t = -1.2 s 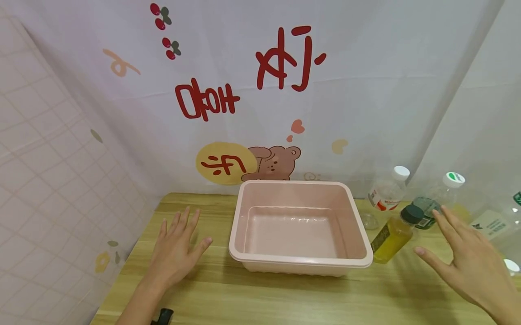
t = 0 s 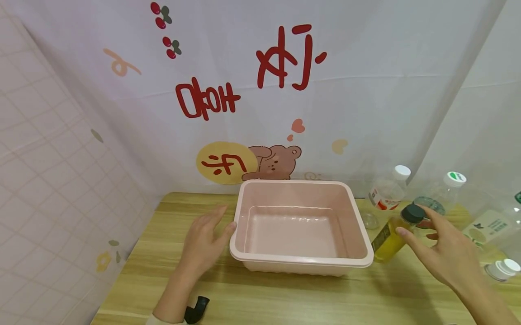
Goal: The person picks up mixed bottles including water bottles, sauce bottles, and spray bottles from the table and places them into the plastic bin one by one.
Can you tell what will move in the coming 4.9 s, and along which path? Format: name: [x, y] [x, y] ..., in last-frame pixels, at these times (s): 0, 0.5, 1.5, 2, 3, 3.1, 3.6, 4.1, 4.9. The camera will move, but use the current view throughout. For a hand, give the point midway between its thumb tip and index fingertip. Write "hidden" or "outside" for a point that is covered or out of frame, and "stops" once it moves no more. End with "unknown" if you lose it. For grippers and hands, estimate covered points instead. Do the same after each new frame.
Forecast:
yellow oil bottle with dark green cap: [396, 234] [396, 233] [396, 233] [408, 223] [413, 187] [410, 183] [384, 171] [350, 165] [300, 170]
right hand: [410, 220] [412, 216] [414, 214] [430, 203] [437, 155] [432, 150] [401, 137] [360, 130] [297, 136]

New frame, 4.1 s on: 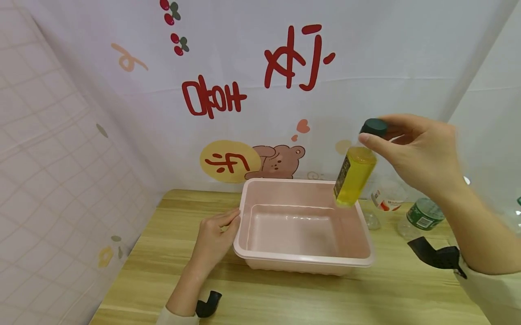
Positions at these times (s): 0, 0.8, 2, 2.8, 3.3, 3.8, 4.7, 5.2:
yellow oil bottle with dark green cap: [357, 167] [307, 171] [274, 196] [269, 203] stops
right hand: [369, 133] [305, 137] [272, 181] [270, 188] [268, 182] [288, 164] [370, 163] [405, 184]

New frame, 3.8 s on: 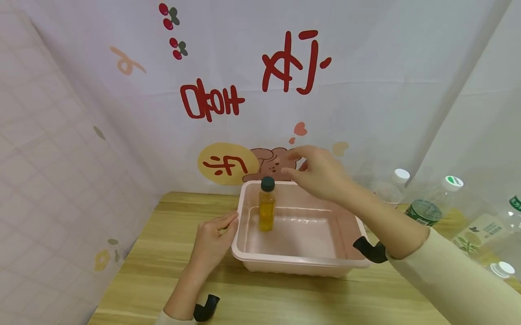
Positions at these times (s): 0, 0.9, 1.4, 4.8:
right hand: [285, 166] [366, 165] [400, 186] unknown

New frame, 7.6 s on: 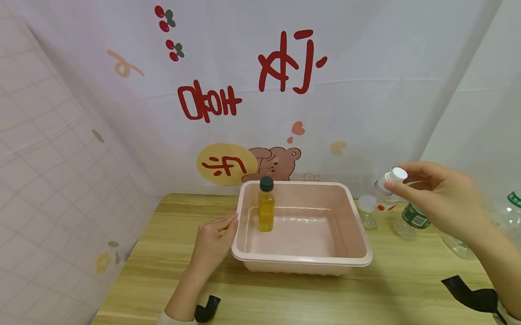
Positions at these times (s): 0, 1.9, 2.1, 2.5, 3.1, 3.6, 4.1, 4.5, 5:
small clear bottle with white cap: [383, 189] [303, 182] [300, 185] [294, 193] [288, 202] [286, 213] stops
right hand: [395, 180] [303, 176] [300, 180] [293, 188] [289, 197] [288, 208] [288, 212] [290, 206] [299, 198]

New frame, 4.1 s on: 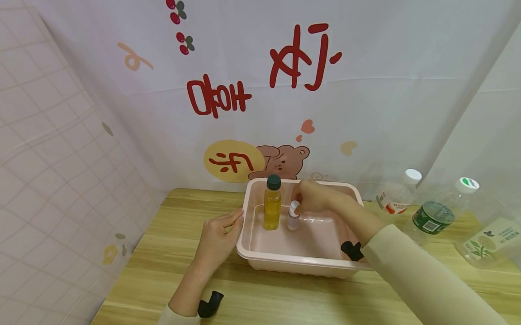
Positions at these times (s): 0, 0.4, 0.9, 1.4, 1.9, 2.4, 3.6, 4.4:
right hand: [295, 211] [298, 206] [307, 198] [322, 199] [355, 193] [389, 179] [409, 179] [408, 183]

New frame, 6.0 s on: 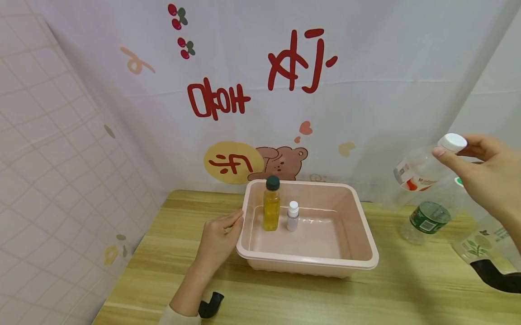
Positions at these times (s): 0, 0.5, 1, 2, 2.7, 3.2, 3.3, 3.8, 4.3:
clear water bottle with red and white label: [416, 173] [419, 165] [405, 163] [350, 181] [333, 197] [329, 202] [328, 203] stops
right hand: [447, 148] [461, 134] [444, 135] [367, 157] [340, 178] [335, 183] [334, 184] [333, 186] [331, 188]

